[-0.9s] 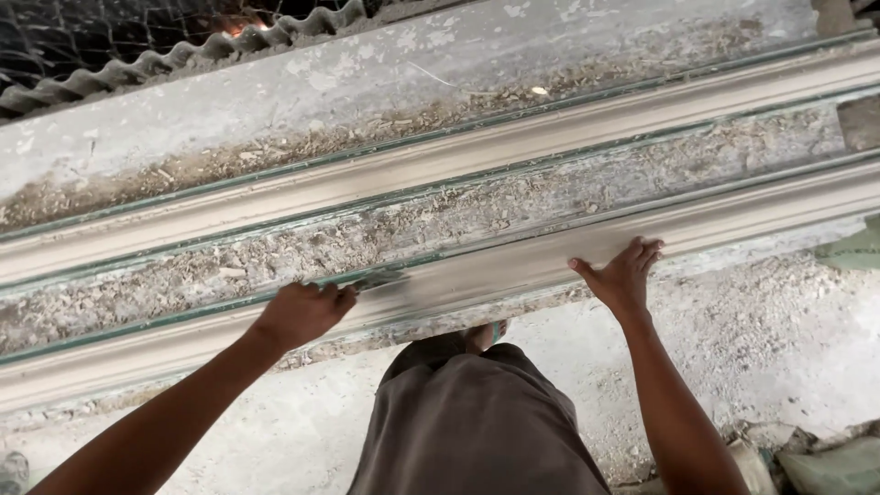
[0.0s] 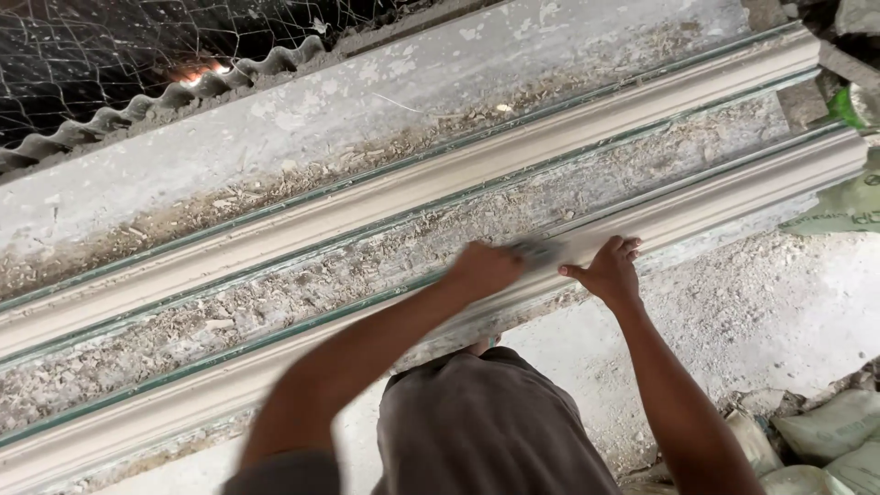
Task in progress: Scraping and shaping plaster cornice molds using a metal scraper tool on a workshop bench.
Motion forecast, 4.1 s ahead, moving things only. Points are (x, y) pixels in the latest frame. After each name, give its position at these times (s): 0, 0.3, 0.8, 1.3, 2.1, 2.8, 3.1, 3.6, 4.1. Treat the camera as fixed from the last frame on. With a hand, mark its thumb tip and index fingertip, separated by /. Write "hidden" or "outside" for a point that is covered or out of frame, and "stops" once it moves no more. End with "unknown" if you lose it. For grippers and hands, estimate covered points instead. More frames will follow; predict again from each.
metal scraper: (533, 254) (469, 270) (495, 253) (426, 275) (499, 260) (543, 258) (587, 249) (528, 257) (645, 235)
left hand: (511, 266)/(514, 261) (457, 276)/(471, 260) (476, 264)/(476, 256) (410, 295)/(401, 284) (470, 283)/(489, 262) (509, 277)/(525, 256) (567, 260)/(574, 244) (519, 272)/(516, 259) (632, 250)/(623, 250)
right hand: (561, 269)/(626, 236) (563, 268)/(624, 234) (568, 271)/(633, 232) (566, 269)/(629, 240) (650, 228)/(701, 191) (662, 234)/(723, 194) (661, 237)/(728, 199) (665, 241)/(727, 202) (676, 250)/(738, 217)

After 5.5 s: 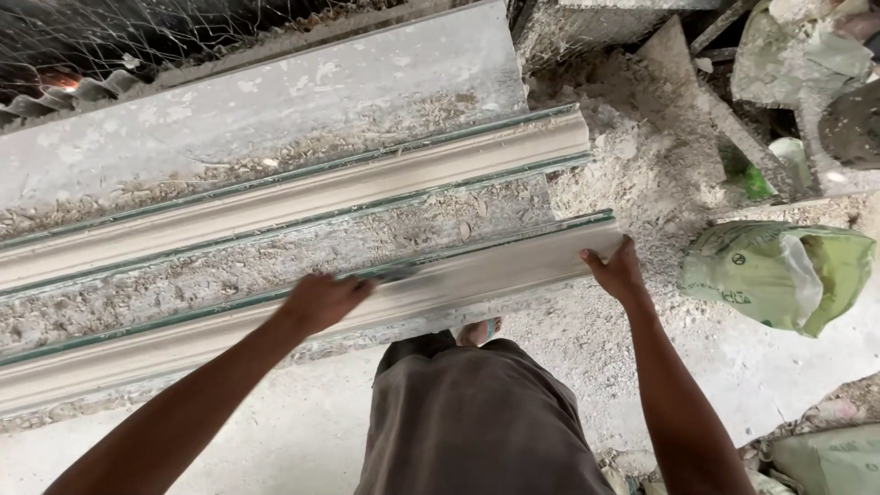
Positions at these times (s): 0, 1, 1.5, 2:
metal scraper: (389, 275) (479, 265) (601, 257) (484, 259)
left hand: (352, 298)/(372, 280) (450, 280)/(458, 267) (573, 268)/(575, 261) (461, 273)/(458, 260)
right hand: (581, 253)/(622, 238) (579, 268)/(617, 251) (583, 281)/(610, 258) (570, 281)/(610, 262)

